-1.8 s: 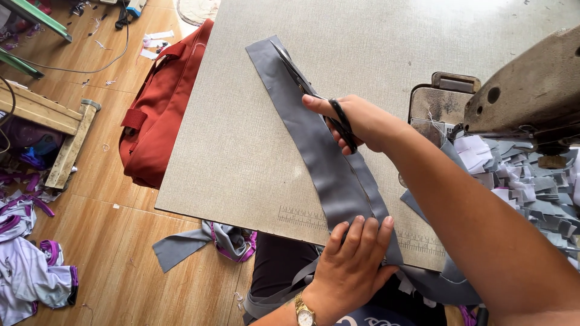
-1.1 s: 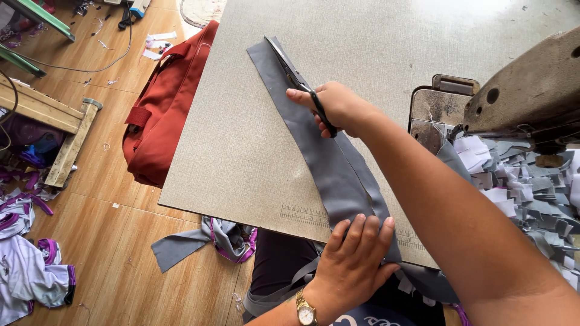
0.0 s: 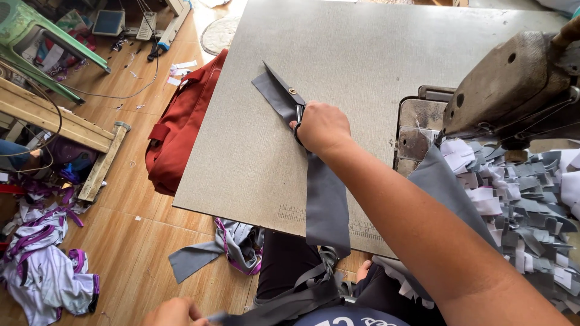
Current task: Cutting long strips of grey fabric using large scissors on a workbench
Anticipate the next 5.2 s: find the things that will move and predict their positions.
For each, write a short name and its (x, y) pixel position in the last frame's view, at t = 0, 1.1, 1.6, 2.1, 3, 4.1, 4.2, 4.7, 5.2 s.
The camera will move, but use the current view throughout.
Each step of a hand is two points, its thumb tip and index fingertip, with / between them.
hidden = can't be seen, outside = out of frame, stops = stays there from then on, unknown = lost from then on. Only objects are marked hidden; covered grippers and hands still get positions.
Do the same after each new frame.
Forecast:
large black-handled scissors: (293, 94) (413, 239) (433, 266) (391, 271) (396, 266) (438, 296) (436, 300) (417, 284) (418, 286)
long grey fabric strip: (326, 195) (315, 153) (342, 141) (322, 155) (318, 149) (316, 125) (315, 125) (317, 129) (319, 133)
left hand: (208, 323)/(194, 324) (321, 107)/(302, 77) (367, 285)/(347, 247) (460, 243)/(447, 201) (311, 79)/(292, 68) (333, 186)/(323, 157) (337, 208)/(320, 165) (341, 216)/(324, 169) (346, 227)/(329, 177)
right hand: (292, 124)/(311, 121) (423, 296)/(440, 290) (442, 306)/(450, 311) (397, 314)/(409, 312) (406, 310)/(419, 312) outside outside outside outside

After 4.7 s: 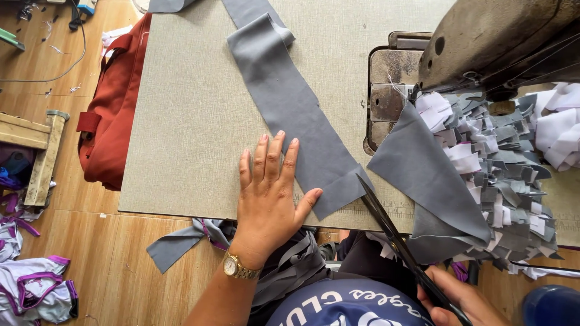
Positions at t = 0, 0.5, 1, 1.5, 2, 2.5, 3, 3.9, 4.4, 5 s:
large black-handled scissors: (402, 246) (403, 247) (401, 248) (396, 241) (394, 237) (392, 235) (389, 230) stops
long grey fabric strip: (281, 95) (285, 99) (290, 107) (296, 111) (300, 113) (302, 117) (308, 119) (305, 116) (305, 117) (303, 121)
left hand: (320, 190)/(296, 141) (326, 202)/(302, 150) (335, 216)/(310, 164) (350, 235)/(325, 182) (355, 253)/(346, 208) (351, 240)/(334, 194) (358, 257)/(342, 210) (354, 248)/(340, 202) (358, 255)/(343, 204) (361, 265)/(345, 218)
right hand: (432, 307)/(418, 299) (432, 303)/(419, 302) (422, 299)/(420, 298) (408, 289)/(411, 294) (403, 282)/(407, 288) (404, 282)/(413, 293) (395, 272)/(412, 283) (397, 276)/(413, 289) (396, 273)/(419, 287) (389, 269)/(411, 280)

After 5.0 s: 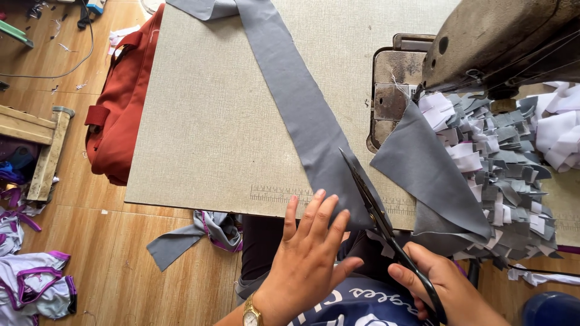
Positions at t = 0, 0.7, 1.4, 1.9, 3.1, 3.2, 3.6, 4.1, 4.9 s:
large black-handled scissors: (385, 230) (383, 229) (380, 231) (378, 229) (377, 229) (377, 231) (375, 226) (372, 222) (358, 202)
long grey fabric strip: (306, 118) (307, 122) (308, 126) (312, 135) (305, 136) (307, 140) (310, 148) (309, 150) (301, 146)
left hand: (361, 260)/(346, 214) (357, 254)/(342, 201) (358, 257)/(340, 208) (356, 247)/(341, 192) (356, 251)/(338, 199) (358, 256)/(339, 206) (371, 272)/(350, 225) (353, 243)/(335, 205) (333, 212)/(318, 179)
right hand: (389, 267)/(410, 278) (388, 268)/(410, 280) (389, 270)/(406, 284) (384, 270)/(395, 280) (386, 270)/(400, 279) (387, 271)/(401, 283) (385, 268)/(396, 277) (379, 262)/(397, 271) (366, 239)/(383, 254)

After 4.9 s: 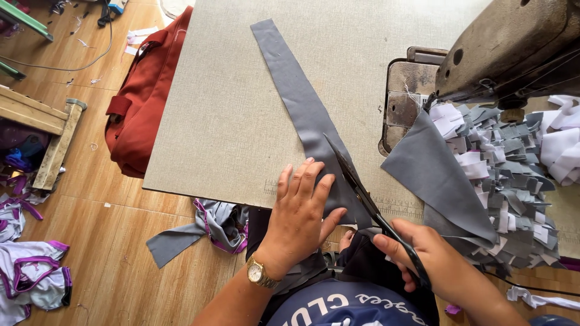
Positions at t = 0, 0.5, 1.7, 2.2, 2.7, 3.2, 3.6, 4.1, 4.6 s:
large black-handled scissors: (368, 203) (357, 190) (340, 148) (327, 128) (312, 108) (300, 87) (291, 71) (287, 68) (288, 59)
long grey fabric strip: (317, 145) (313, 147) (317, 147) (313, 147) (314, 149) (316, 150) (316, 147) (316, 150) (312, 164)
thin grey fabric offcut: hidden hidden hidden (324, 163) (324, 163) (324, 163) (324, 163) (323, 148) (280, 161)
left hand: (344, 210)/(331, 178) (343, 211)/(332, 181) (354, 220)/(356, 188) (353, 221)/(358, 190) (354, 222)/(358, 190) (352, 221)/(358, 192) (353, 221)/(358, 193) (351, 222)/(356, 195) (347, 258)/(345, 262)
right hand: (375, 238)/(390, 254) (359, 219)/(382, 238) (337, 163)/(357, 187) (321, 138)/(346, 162) (306, 116)/(333, 144) (292, 94)/(322, 117) (281, 77)/(311, 99) (276, 92)/(304, 104) (277, 91)/(310, 89)

